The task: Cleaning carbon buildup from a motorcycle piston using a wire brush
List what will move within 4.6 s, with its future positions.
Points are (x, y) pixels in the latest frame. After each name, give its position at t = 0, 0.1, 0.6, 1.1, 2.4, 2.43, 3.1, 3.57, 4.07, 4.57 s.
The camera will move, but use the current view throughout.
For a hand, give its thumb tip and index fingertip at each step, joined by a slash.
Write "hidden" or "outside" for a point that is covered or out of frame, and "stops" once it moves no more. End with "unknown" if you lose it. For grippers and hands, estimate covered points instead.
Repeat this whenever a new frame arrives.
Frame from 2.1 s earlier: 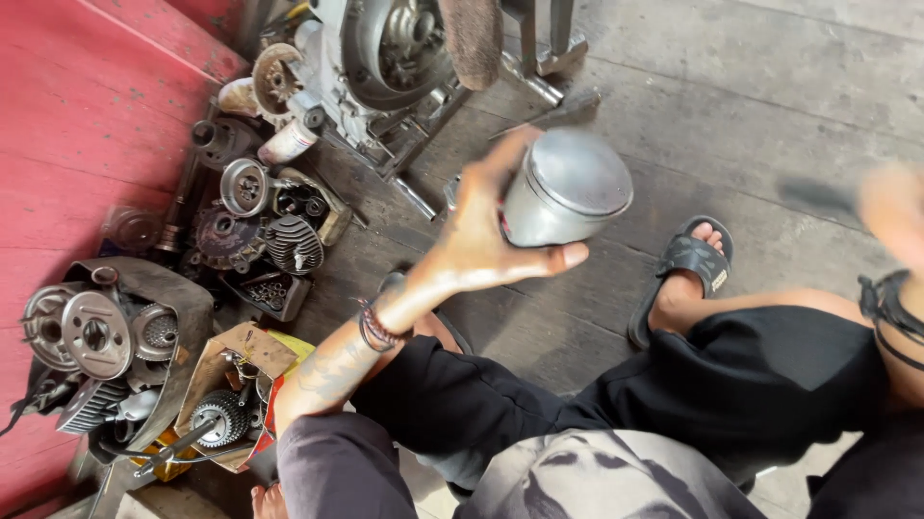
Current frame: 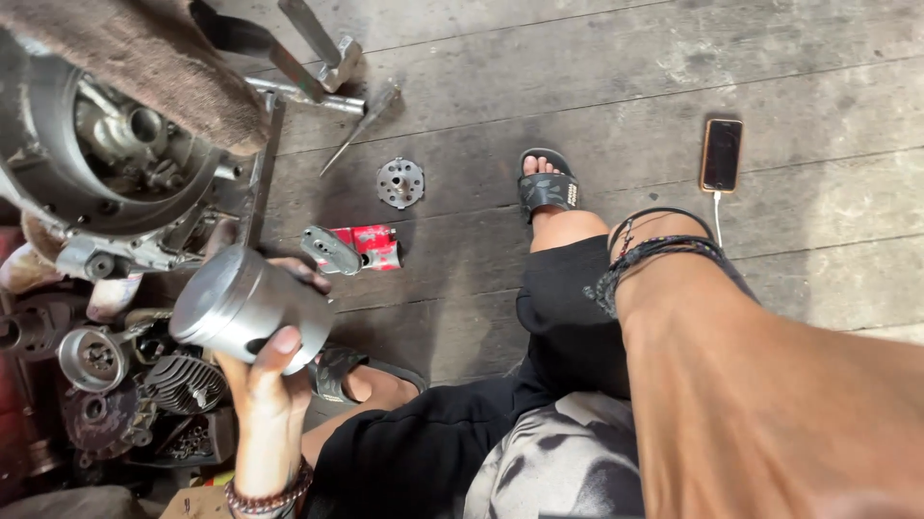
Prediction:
silver metal piston: (254, 311) (255, 314) (276, 304) (302, 270) (314, 260) (320, 262) (351, 249) (365, 181) (376, 203) (393, 206)
black-handled wire brush: hidden hidden (350, 219) (369, 195) (405, 200) (410, 220) (341, 172) (360, 116) (368, 134) (382, 137)
left hand: (296, 334)/(229, 225) (301, 336)/(231, 227) (341, 337)/(226, 229) (367, 306)/(246, 214) (383, 296)/(255, 212) (385, 297)/(257, 213) (407, 298)/(254, 215) (167, 307)/(205, 210) (294, 426)/(299, 442) unknown

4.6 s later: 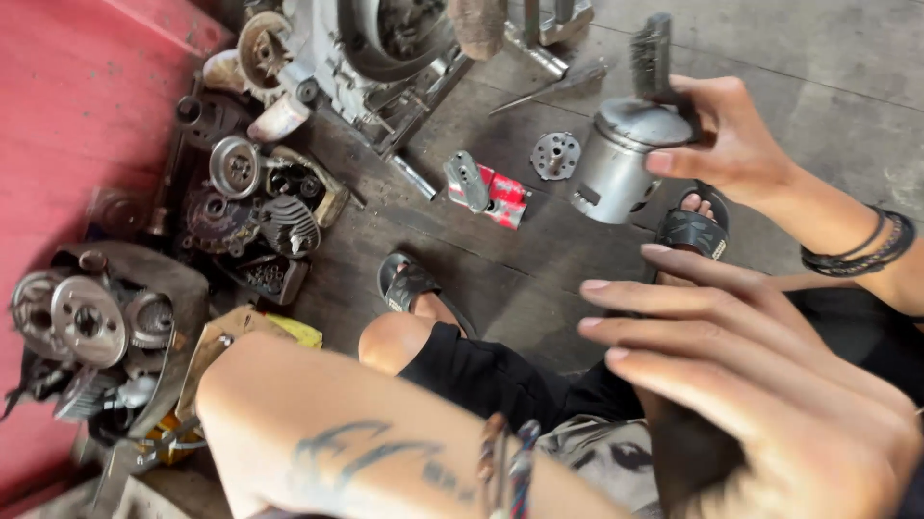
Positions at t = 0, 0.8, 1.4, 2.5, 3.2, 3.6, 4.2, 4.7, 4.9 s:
silver metal piston: (625, 159) (586, 154) (568, 154) (532, 144) (531, 140) (518, 133) (563, 158) (550, 162) (527, 163)
black-handled wire brush: (666, 89) (676, 80) (653, 155) (652, 176) (643, 189) (653, 152) (660, 154) (660, 157) (623, 179)
right hand: (652, 165)/(634, 119) (671, 114)/(672, 68) (665, 161)/(632, 166) (657, 162)/(625, 183) (644, 162)/(618, 191) (638, 155)/(631, 181) (677, 159)/(639, 170) (649, 161)/(613, 170) (621, 192)/(606, 173)

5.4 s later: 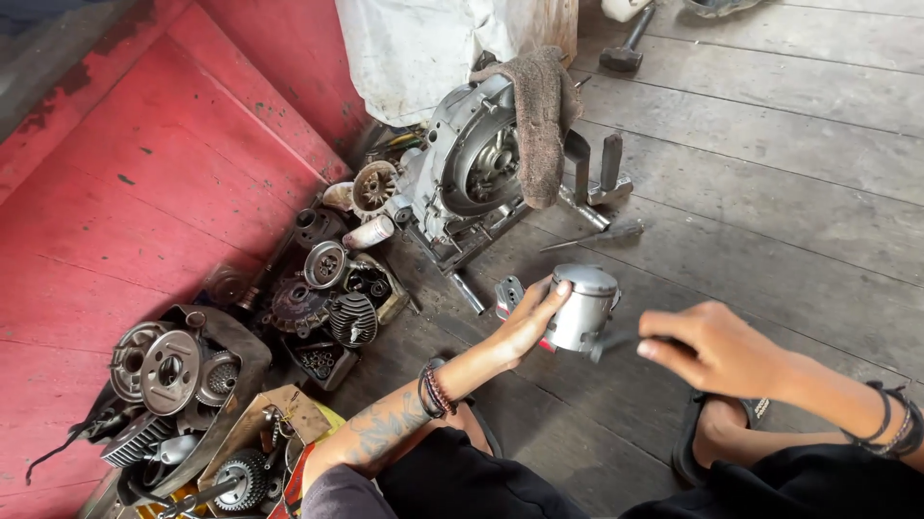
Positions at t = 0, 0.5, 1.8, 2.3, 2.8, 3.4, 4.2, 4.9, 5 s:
black-handled wire brush: (657, 340) (656, 340) (654, 351) (669, 330) (665, 322) (656, 345) (673, 330) (659, 348) (674, 334)
left hand: (566, 285)/(586, 285) (561, 289)/(592, 277) (573, 296)/(593, 262) (568, 295)/(595, 258) (573, 292)/(597, 264) (556, 292)/(593, 265) (562, 293)/(589, 257) (588, 306)/(571, 249) (588, 308)/(582, 253)
right hand: (649, 341)/(659, 348) (647, 349)/(654, 351) (642, 358)/(652, 360) (654, 341)/(666, 342) (658, 329)/(665, 332) (648, 354)/(660, 357) (663, 342)/(676, 345) (653, 352)/(666, 355) (666, 341)/(678, 346)

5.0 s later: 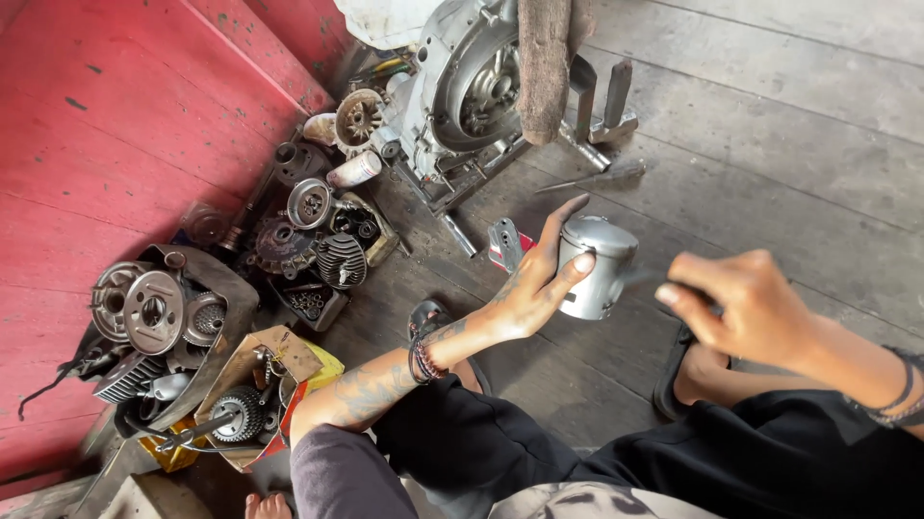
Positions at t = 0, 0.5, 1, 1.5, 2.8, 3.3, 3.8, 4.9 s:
silver metal piston: (593, 267) (588, 258) (577, 269) (565, 270) (570, 284) (571, 272) stops
black-handled wire brush: (676, 285) (666, 286) (653, 306) (663, 297) (640, 319) (633, 325) (637, 309) (638, 312)
left hand: (588, 259)/(582, 198) (582, 251)/(581, 192) (587, 268)/(592, 209) (568, 249)/(588, 232) (575, 269)/(593, 238) (577, 258)/(586, 230) (570, 241)/(584, 202) (578, 242)/(572, 234)
right hand: (667, 292)/(679, 298) (663, 292)/(673, 294) (649, 304)/(658, 309) (659, 293)/(642, 296) (636, 314)/(627, 318) (635, 318)/(624, 321) (636, 302)/(635, 311) (634, 305)/(631, 316)

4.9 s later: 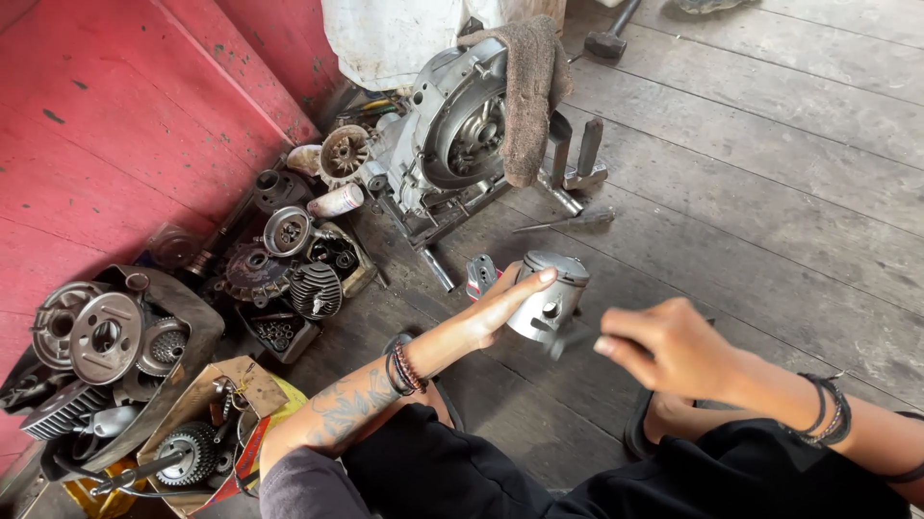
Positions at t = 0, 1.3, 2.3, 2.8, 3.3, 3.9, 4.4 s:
silver metal piston: (547, 296) (551, 301) (554, 305) (557, 306) (556, 304) (555, 295) (568, 304)
black-handled wire brush: (614, 337) (625, 320) (634, 318) (614, 354) (619, 340) (646, 300) (627, 317)
left hand: (559, 273)/(551, 267) (570, 272)/(558, 265) (585, 277)/(570, 270) (586, 283)/(568, 270) (587, 281)/(572, 268) (556, 280)/(573, 276) (583, 341)/(583, 269)
right hand: (611, 331)/(608, 341) (612, 326)/(610, 337) (627, 320)/(631, 334) (610, 351)/(599, 353) (614, 334)/(621, 347) (635, 308)/(643, 309) (619, 339)/(625, 329)

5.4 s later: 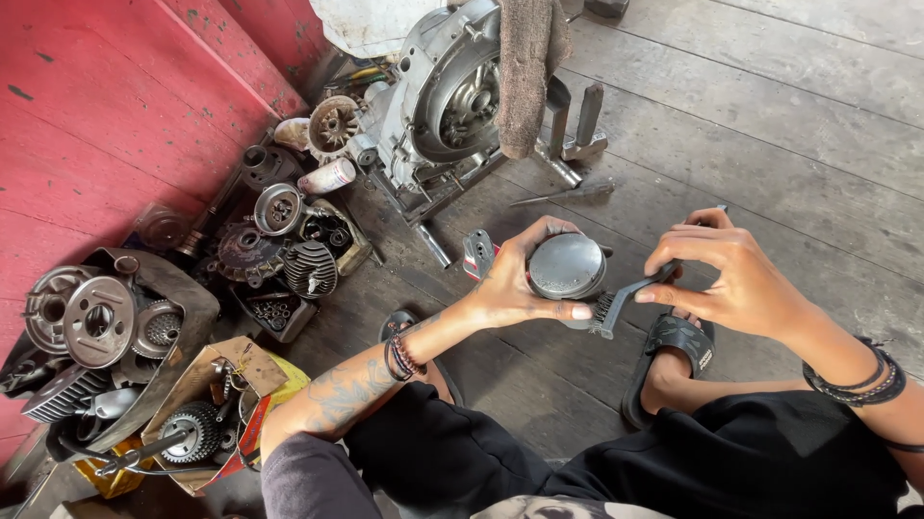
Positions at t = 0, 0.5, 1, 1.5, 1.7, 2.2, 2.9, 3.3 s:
silver metal piston: (566, 277) (570, 270) (559, 259) (546, 257) (550, 263) (549, 262) (571, 212) (679, 170)
black-handled wire brush: (650, 280) (653, 274) (692, 225) (657, 268) (637, 291) (650, 283) (693, 223) (804, 213)
left hand: (586, 317)/(581, 242) (586, 307)/(577, 236) (555, 273)/(567, 218) (540, 241)/(564, 213) (552, 249)/(565, 217) (549, 246)/(564, 216) (537, 178)/(561, 184) (615, 165)/(679, 152)
right hand: (641, 305)/(657, 288) (646, 295)/(661, 279) (680, 232)/(686, 238) (655, 283)/(642, 271) (641, 296)/(627, 287) (650, 289)/(638, 280) (694, 240)/(689, 219) (796, 230)/(805, 197)

